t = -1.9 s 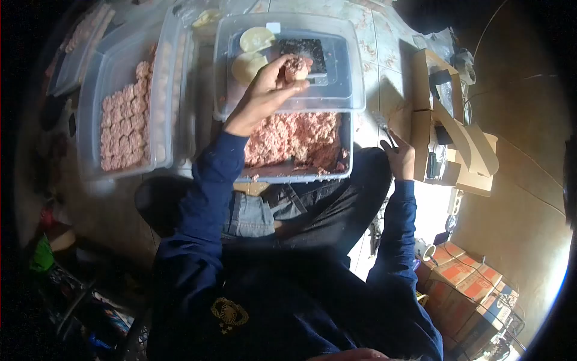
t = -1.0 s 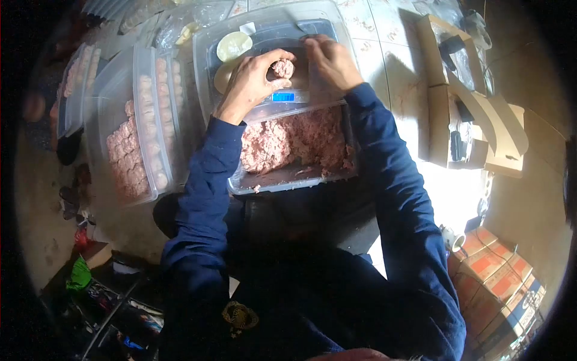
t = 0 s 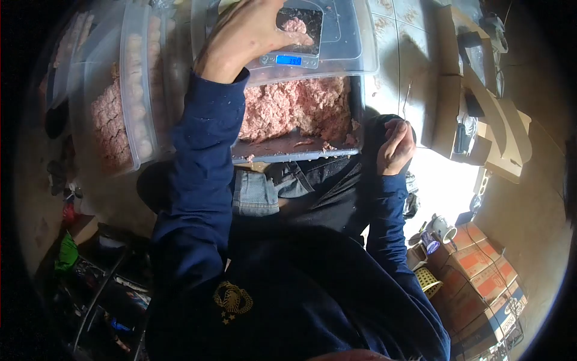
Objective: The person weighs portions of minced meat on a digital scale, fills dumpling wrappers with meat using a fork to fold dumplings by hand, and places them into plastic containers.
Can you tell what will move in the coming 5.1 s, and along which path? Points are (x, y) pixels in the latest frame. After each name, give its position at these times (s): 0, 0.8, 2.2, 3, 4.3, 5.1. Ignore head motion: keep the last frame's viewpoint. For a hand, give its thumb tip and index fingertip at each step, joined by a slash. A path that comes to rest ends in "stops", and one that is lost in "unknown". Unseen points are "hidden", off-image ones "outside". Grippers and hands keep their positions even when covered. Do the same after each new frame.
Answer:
metal fork: (406, 104) hidden (293, 165) (288, 168) (281, 169) (384, 135)
open-topped meat dumpling: (294, 28) (293, 29) (257, 141) (258, 139) (253, 144) (298, 22)
left hand: (302, 34)/outside (292, 50)/(289, 8) (290, 153)/(267, 147) (262, 133)/(257, 120) (293, 142)/(268, 148) (314, 37)/(306, 5)
right hand: (403, 121)/(390, 124) (306, 109)/(311, 111) (324, 191)/(321, 171) (307, 197)/(303, 187) (314, 194)/(313, 184) (393, 152)/(391, 151)

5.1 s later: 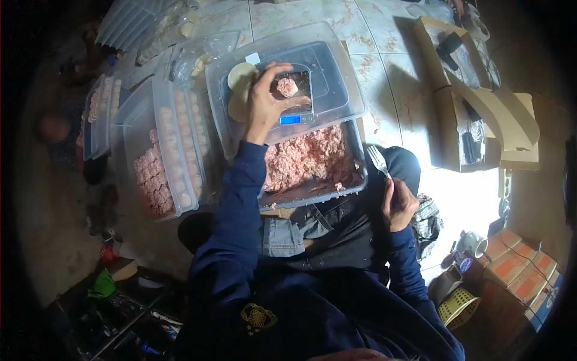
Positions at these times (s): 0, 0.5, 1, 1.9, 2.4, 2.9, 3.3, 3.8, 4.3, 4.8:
metal fork: (382, 167) (381, 166) (376, 159) (359, 166) (345, 163) (330, 179) (319, 192) (331, 184) (337, 176) (298, 180)
open-topped meat dumpling: (288, 88) (286, 87) (281, 97) (182, 126) (147, 142) stops
round dumpling wrapper: hidden hidden hidden hidden (255, 109) (229, 164) (210, 148) (250, 130) (241, 172) (232, 218)
folded dumpling wrapper: hidden hidden hidden hidden hidden (232, 154) (227, 137) (251, 117) stops
left hand: (304, 96)/(290, 72) (281, 100)/(278, 60) (278, 103)/(281, 95) (148, 136)/(153, 121) (256, 120)/(250, 104) (208, 153)/(230, 140) (220, 141)/(220, 135) (261, 123)/(256, 118) (238, 159)/(239, 152) (215, 214)/(222, 199)
right hand: (393, 180)/(392, 179) (392, 179)/(390, 179) (389, 182)/(384, 182) (379, 176)/(380, 177) (351, 160)/(360, 167) (326, 147)/(331, 147) (327, 181)/(328, 178) (345, 183)/(347, 178) (361, 197)/(349, 182) (320, 183)/(312, 181)

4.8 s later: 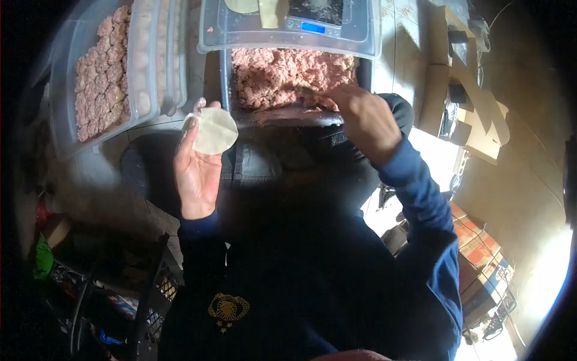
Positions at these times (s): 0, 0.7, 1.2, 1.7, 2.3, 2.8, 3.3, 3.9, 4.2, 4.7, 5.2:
metal fork: (316, 93) (285, 84) (298, 114) (361, 114) (304, 119) (337, 87) (345, 144) (344, 104) (366, 136) (296, 124) (318, 135)
round dumpling wrapper: (212, 131) (196, 148) (246, 105) (245, 92) (260, 99) (260, 95) (246, 110) (254, 102) (263, 98) (263, 121) (300, 141)
left hand: (190, 123)/(200, 104) (176, 148)/(189, 126) (222, 107)/(237, 89) (242, 88)/(246, 70) (274, 93)/(265, 66) (262, 97)/(263, 78) (241, 101)/(242, 84) (255, 95)/(259, 72) (245, 87)/(263, 68) (251, 111)/(277, 90) (301, 182)/(296, 54)
right hand: (345, 102)/(333, 98) (282, 81)/(295, 86) (313, 124)/(314, 115) (361, 138)/(356, 123) (319, 143)/(316, 132) (344, 113)/(342, 101) (347, 163)/(342, 167) (353, 128)/(349, 122) (373, 154)/(369, 154) (322, 138)/(320, 141) (352, 151)/(344, 146)

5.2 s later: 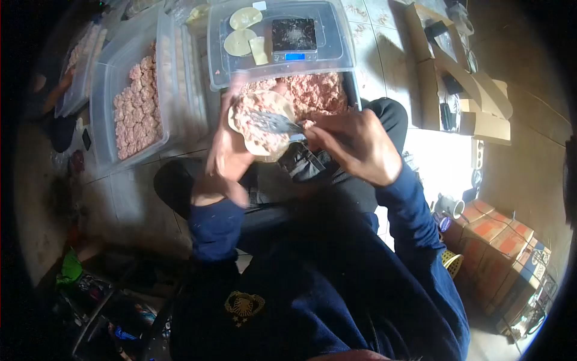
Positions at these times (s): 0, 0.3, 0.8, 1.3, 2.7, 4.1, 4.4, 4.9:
metal fork: (287, 125) (320, 132) (301, 142) (296, 133) (269, 133) (278, 99) (248, 100) (269, 132)
round dumpling wrapper: (262, 124) (262, 136) (277, 139) (260, 129) (249, 131) (229, 159) (215, 167) (242, 134)
left hand: (252, 137)/(259, 75) (274, 145)/(265, 112) (317, 160)/(300, 125) (317, 143)/(286, 112) (271, 132)/(269, 127) (251, 150)/(249, 156) (235, 160)/(230, 150) (267, 135)/(259, 125)
right hand: (314, 132)/(311, 132) (346, 143)/(342, 149) (321, 152)/(318, 154) (313, 151)/(311, 153) (297, 143)/(298, 141) (286, 103)/(299, 108) (259, 101)/(269, 104) (290, 135)/(292, 132)

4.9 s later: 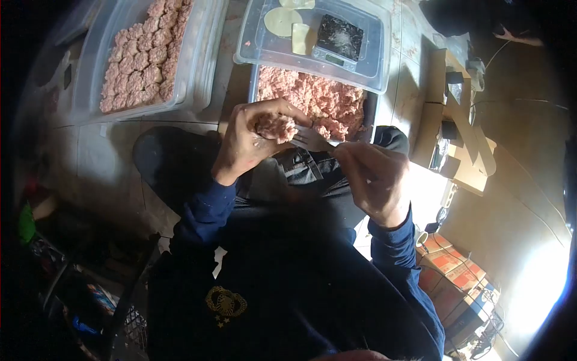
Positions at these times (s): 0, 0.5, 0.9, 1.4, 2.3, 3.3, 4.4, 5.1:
metal fork: (317, 141) (324, 158) (310, 158) (319, 155) (317, 159) (356, 146) (384, 146) (378, 144)
round dumpling wrapper: (273, 128) (277, 136) (279, 143) (285, 142) (293, 146) (313, 132) (354, 37) (354, 37)
left hand: (301, 138)/(298, 125) (297, 148)/(288, 140) (317, 158)/(298, 147) (310, 139)/(299, 133) (317, 162)/(310, 151) (338, 165)/(331, 139) (362, 47)/(370, 15) (356, 53)/(380, 18)
right hand: (342, 153)/(343, 150) (351, 176)/(356, 177) (337, 174)/(345, 179) (343, 172)/(347, 173) (343, 176)/(345, 167) (382, 170)/(375, 172) (389, 161)/(387, 168) (384, 157)/(382, 164)

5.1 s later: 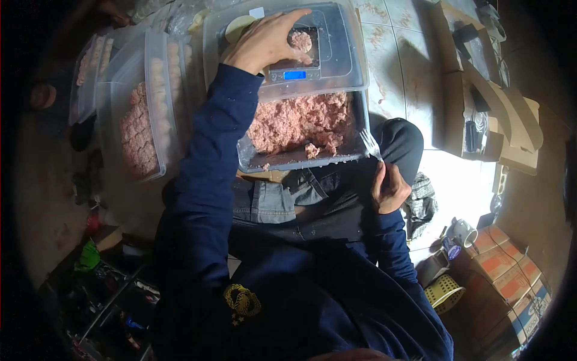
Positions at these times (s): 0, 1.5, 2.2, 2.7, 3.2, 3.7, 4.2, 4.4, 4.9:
metal fork: (374, 149) (373, 152) hidden hidden (272, 158) (337, 139) (309, 137) (318, 146) (275, 155)
round dumpling wrapper: (300, 42) (131, 102) hidden hidden hidden hidden hidden hidden hidden
round dumpling wrapper: (233, 60) (233, 60) (238, 60) (218, 66) (194, 135) (243, 149) (229, 156) (249, 145) (259, 145)
left hand: (308, 59)/(311, 8) (125, 111)/(129, 90) (243, 66)/(233, 50) (204, 72)/(209, 66) (182, 145)/(195, 116) (231, 155)/(246, 133) (211, 153)/(235, 134) (223, 140)/(248, 124) (249, 144)/(263, 129)
right hand: (384, 162)/(384, 170) (382, 164)/(382, 161) (307, 149)/(318, 152) (266, 141)/(277, 141) (281, 159)/(282, 157) (348, 140)/(349, 132) (324, 140)/(323, 132) (345, 162)/(323, 145) (301, 185)/(280, 160)

